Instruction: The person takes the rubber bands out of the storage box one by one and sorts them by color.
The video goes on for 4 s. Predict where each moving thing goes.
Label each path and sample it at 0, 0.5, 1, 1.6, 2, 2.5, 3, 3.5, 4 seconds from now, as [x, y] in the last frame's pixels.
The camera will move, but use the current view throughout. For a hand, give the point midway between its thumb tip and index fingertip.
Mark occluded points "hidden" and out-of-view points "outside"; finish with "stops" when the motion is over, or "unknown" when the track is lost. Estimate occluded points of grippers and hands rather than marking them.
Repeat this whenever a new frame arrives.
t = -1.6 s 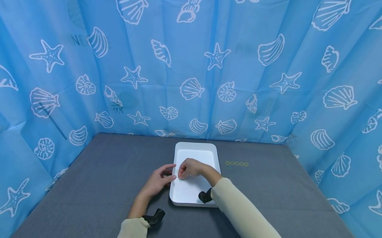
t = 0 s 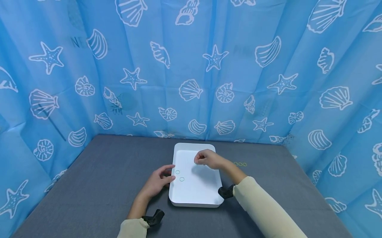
green rubber band: [196, 165] [211, 164] [223, 166] [231, 169] stops
right hand: [199, 163] [214, 161] [227, 164] [236, 168] [237, 168] [237, 167] [237, 165] [233, 157] [224, 152]

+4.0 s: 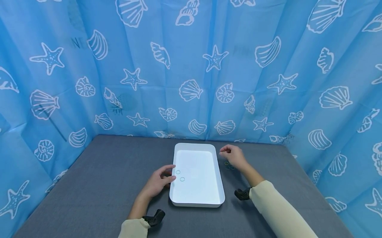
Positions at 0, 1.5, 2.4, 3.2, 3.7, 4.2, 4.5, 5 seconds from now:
green rubber band: [183, 179] [183, 179] [183, 179] [182, 178] [184, 175] [190, 170] [197, 165] [212, 160]
right hand: [224, 152] [192, 167] [185, 177] [186, 178] [188, 174] [194, 168] [200, 164] [215, 157]

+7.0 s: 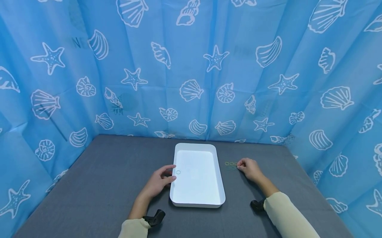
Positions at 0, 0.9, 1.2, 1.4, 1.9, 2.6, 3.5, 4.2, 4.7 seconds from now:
right hand: [242, 168] [242, 164] [241, 159] [239, 156] [228, 148] [210, 146] [187, 163] [182, 174] [183, 177]

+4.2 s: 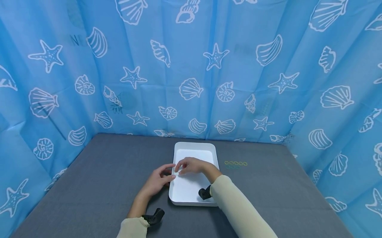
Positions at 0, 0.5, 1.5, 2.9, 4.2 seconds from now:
green rubber band: [177, 171] [178, 175] [183, 175] [224, 170] [241, 168]
right hand: [181, 173] [182, 176] [187, 173] [228, 167] [245, 169]

